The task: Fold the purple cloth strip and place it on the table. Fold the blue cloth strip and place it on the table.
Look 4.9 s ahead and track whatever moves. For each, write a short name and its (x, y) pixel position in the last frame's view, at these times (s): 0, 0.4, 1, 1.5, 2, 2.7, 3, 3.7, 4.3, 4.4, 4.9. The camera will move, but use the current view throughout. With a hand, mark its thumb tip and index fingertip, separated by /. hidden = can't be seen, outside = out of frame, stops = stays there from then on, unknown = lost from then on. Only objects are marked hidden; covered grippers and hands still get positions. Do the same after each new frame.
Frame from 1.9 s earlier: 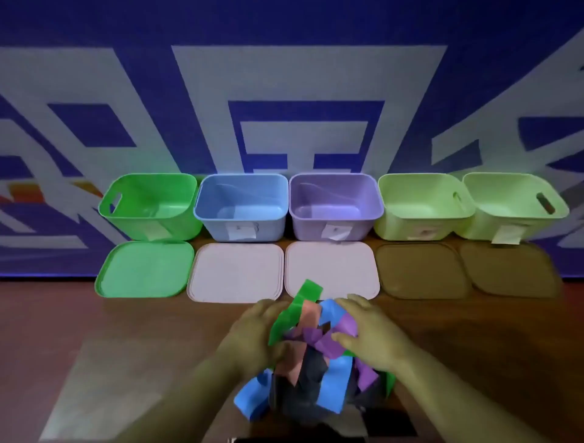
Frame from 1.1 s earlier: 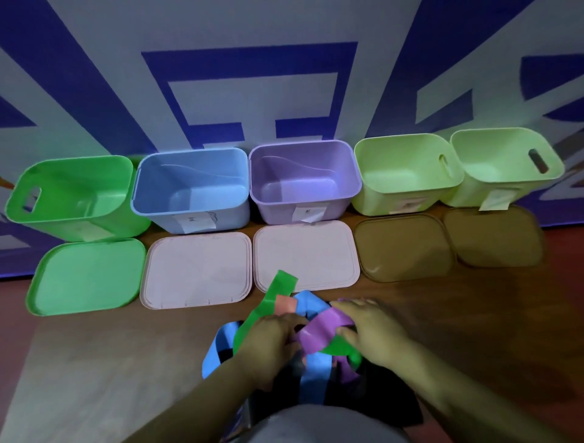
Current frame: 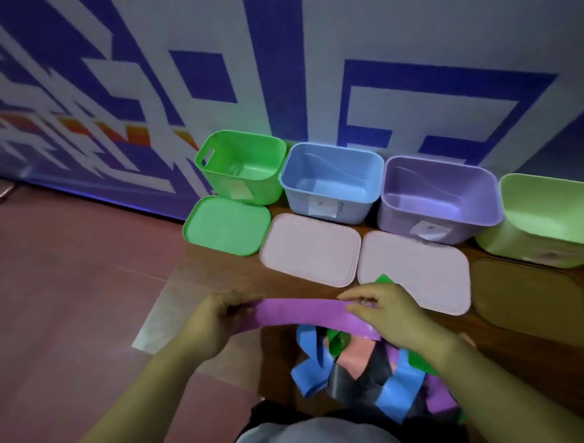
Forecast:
purple cloth strip: (308, 312) (222, 310) (222, 286) (224, 291) stops
blue cloth strip: (309, 343) (309, 343) (309, 343) (309, 343) (317, 321) (263, 323) (249, 320) (259, 299) (379, 325) (422, 341) outside
left hand: (248, 315)/(264, 303) (177, 314)/(190, 308) (202, 293)/(207, 275) (279, 329)/(287, 301) (305, 341)/(306, 331) (240, 314)/(238, 310) (220, 302)/(214, 302) (224, 294)/(226, 284) (317, 300)/(323, 302) (352, 308)/(364, 312) (528, 359)/(542, 367)
right hand: (347, 310)/(339, 302) (263, 297)/(256, 290) (281, 285)/(282, 270) (336, 342)/(340, 318) (348, 349)/(350, 321) (270, 333)/(264, 309) (262, 326)/(257, 305) (304, 293)/(296, 284) (453, 349)/(449, 338) (497, 375)/(495, 363) outside

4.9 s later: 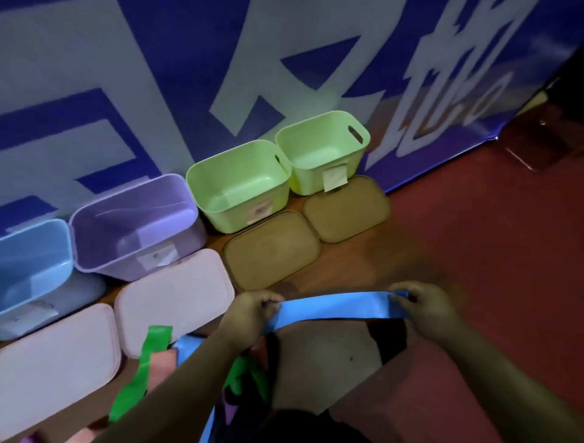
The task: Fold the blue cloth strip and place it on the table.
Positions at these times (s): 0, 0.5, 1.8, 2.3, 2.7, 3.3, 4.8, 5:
blue cloth strip: (338, 306) (351, 291) (361, 278) stops
blue cloth strip: (189, 348) (189, 348) (189, 348) (205, 386) (146, 406) (142, 384) (346, 294) (352, 281)
left hand: (276, 307)/(284, 307) (288, 303)/(287, 284) outside outside/(178, 428) outside/(45, 420) (5, 423)/(2, 401) (280, 305)/(274, 285) (242, 334)/(240, 309)
right hand: (395, 301)/(390, 296) (391, 301)/(394, 285) (208, 432)/(196, 411) (213, 424)/(193, 406) (163, 422)/(139, 397) (151, 407)/(125, 391) (367, 294)/(363, 274) (323, 311)/(320, 291)

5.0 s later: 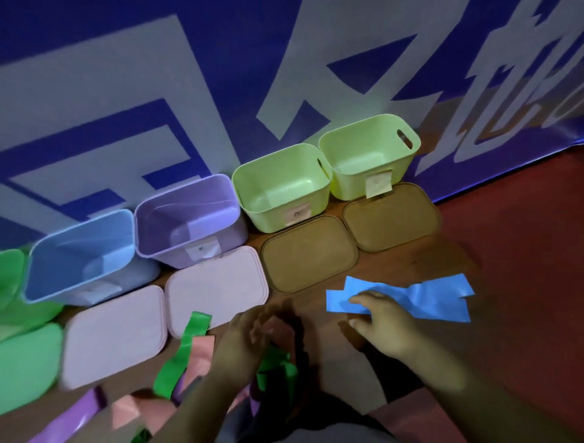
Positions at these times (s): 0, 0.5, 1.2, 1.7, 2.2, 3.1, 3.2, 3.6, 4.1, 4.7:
blue cloth strip: outside outside outside outside outside outside outside (126, 440) (261, 399) (380, 328)
left hand: (268, 334)/(268, 310) (197, 395)/(192, 367) outside outside/(125, 422) outside/(94, 441) outside outside (106, 412)/(107, 395) (242, 366)/(246, 362) (311, 299)/(317, 303)
right hand: (351, 323)/(351, 301) (266, 365)/(259, 344) (159, 421)/(159, 399) (147, 434)/(146, 400) (127, 440)/(123, 413) (57, 440)/(43, 420) (67, 433)/(56, 414) (134, 419)/(126, 392) (269, 396)/(262, 365) (412, 336)/(407, 325)

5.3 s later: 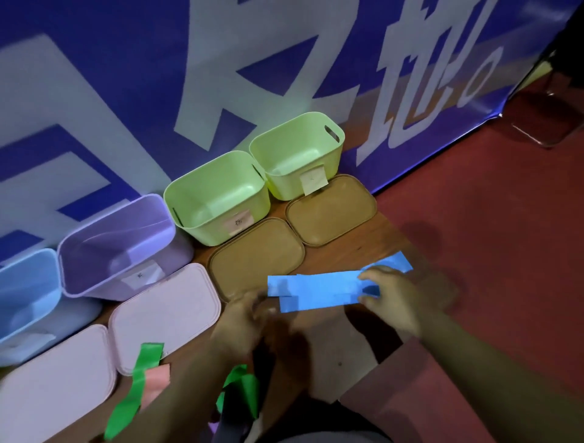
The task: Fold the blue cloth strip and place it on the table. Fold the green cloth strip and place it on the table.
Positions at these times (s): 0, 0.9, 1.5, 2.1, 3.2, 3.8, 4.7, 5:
green cloth strip: (239, 384) (218, 376) (226, 376) (182, 369) (209, 354) (327, 351) (314, 341) (314, 341)
left hand: (273, 312)/(272, 291) (168, 431)/(166, 394) (186, 409)/(191, 409) (104, 354)/(106, 346) (114, 345)/(116, 344) (249, 315)/(261, 317) (199, 408)/(207, 391) (185, 413)/(195, 399)
right hand: (361, 301)/(361, 281) (221, 391)/(215, 368) (230, 382)/(220, 369) (179, 359)/(165, 347) (240, 363)/(224, 350) (357, 356)/(346, 346) (231, 389)/(222, 376) (222, 399)/(209, 390)

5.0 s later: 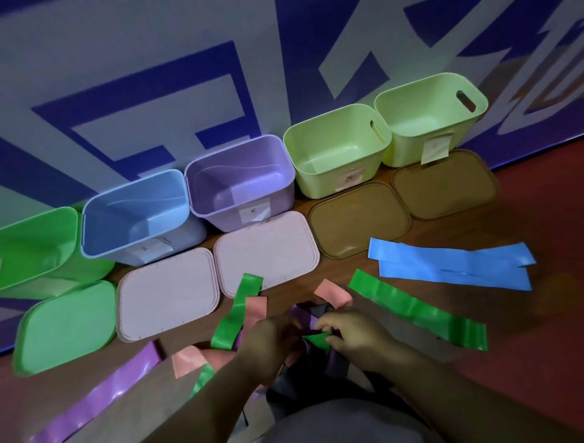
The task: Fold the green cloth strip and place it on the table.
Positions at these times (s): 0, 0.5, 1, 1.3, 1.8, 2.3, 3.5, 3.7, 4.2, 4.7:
green cloth strip: (318, 341) (302, 335) (271, 325) (260, 317) (353, 297) (408, 304) (391, 288) stops
green cloth strip: (228, 329) (228, 329) (228, 329) (228, 329) (228, 329) (228, 329) (228, 329) (233, 326) (225, 321) (236, 285)
left hand: (296, 341)/(305, 331) (280, 340)/(284, 341) (227, 314)/(229, 316) (200, 299)/(202, 301) (291, 282)/(300, 286) (369, 274)/(380, 274) (219, 327)/(217, 316) (221, 335)/(222, 313) (213, 340)/(211, 318) (203, 330)/(202, 307)
right hand: (330, 338)/(315, 327) (304, 326)/(292, 324) (274, 317)/(265, 310) (291, 335)/(272, 315) (392, 303)/(393, 299) (462, 315)/(459, 314) (270, 285)/(265, 273) (253, 283)/(246, 272) (238, 273)/(224, 272) (241, 240)/(228, 242)

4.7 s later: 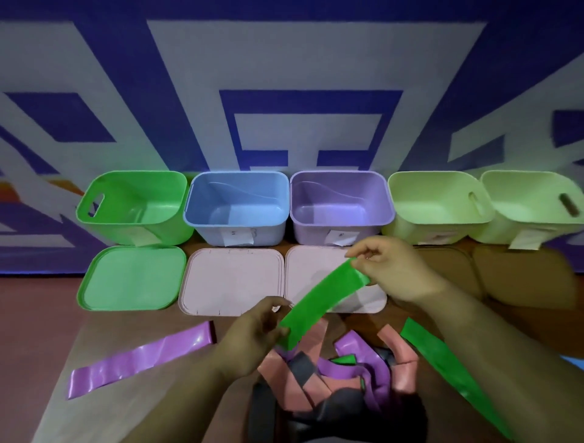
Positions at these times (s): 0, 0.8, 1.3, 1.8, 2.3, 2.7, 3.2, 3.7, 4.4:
green cloth strip: (321, 300) (445, 380) (458, 381) (468, 382) stops
green cloth strip: (344, 360) (344, 360) (344, 360) (344, 360) (344, 360) (344, 360) (344, 362) (359, 324) (447, 369)
left hand: (283, 332)/(290, 310) (398, 340)/(407, 347) (434, 338)/(434, 315) (358, 358)/(368, 344) (324, 365)/(322, 354) (311, 377)/(313, 355) (299, 363)/(302, 344) (348, 350)/(355, 331) (385, 348)/(391, 339)
right hand: (353, 262)/(347, 260) (545, 426)/(546, 422) (547, 442)/(550, 431) (452, 388)/(451, 377) (381, 362)/(375, 349) (351, 359)/(341, 351) (352, 349)/(337, 346) (376, 304)/(364, 295) (508, 389)/(505, 377)

